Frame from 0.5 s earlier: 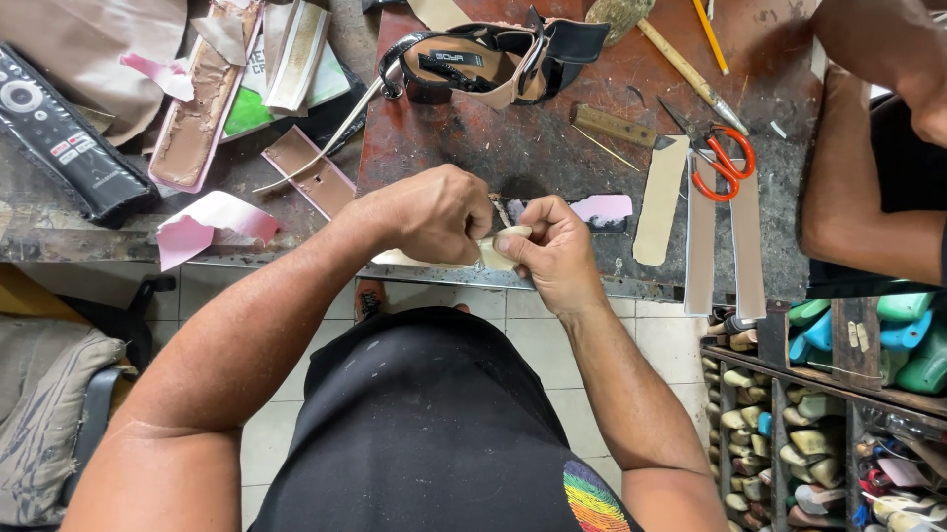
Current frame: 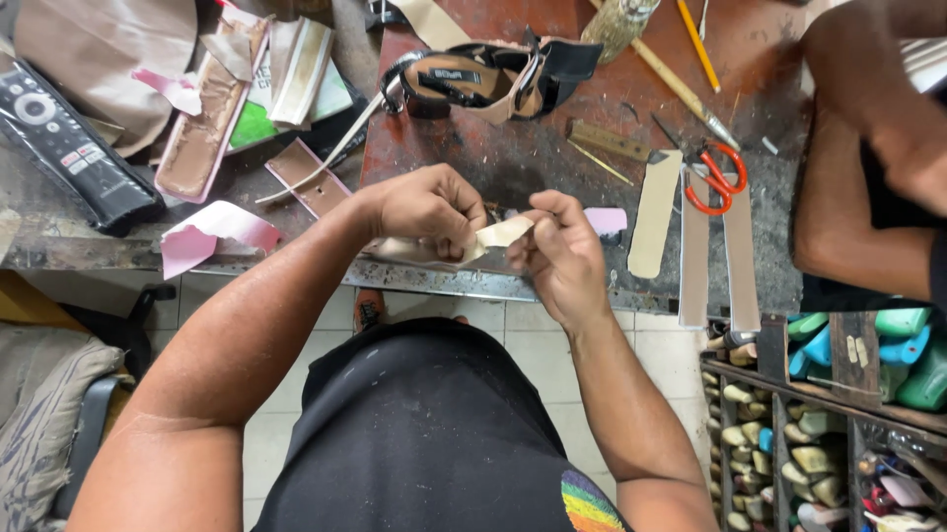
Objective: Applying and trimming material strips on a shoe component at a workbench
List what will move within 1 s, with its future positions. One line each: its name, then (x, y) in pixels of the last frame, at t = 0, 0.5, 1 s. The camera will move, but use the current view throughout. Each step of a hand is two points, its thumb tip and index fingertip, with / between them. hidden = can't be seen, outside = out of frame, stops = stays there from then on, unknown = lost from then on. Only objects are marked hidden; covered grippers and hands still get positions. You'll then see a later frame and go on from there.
beige and grey leather strap piece with threaded strip: (482, 241) (477, 233) (474, 201)
left hand: (471, 244)/(471, 246) (486, 212)/(496, 232) (443, 198)/(455, 188)
right hand: (538, 222)/(536, 204) (517, 210)/(529, 208) (507, 224)/(513, 209)

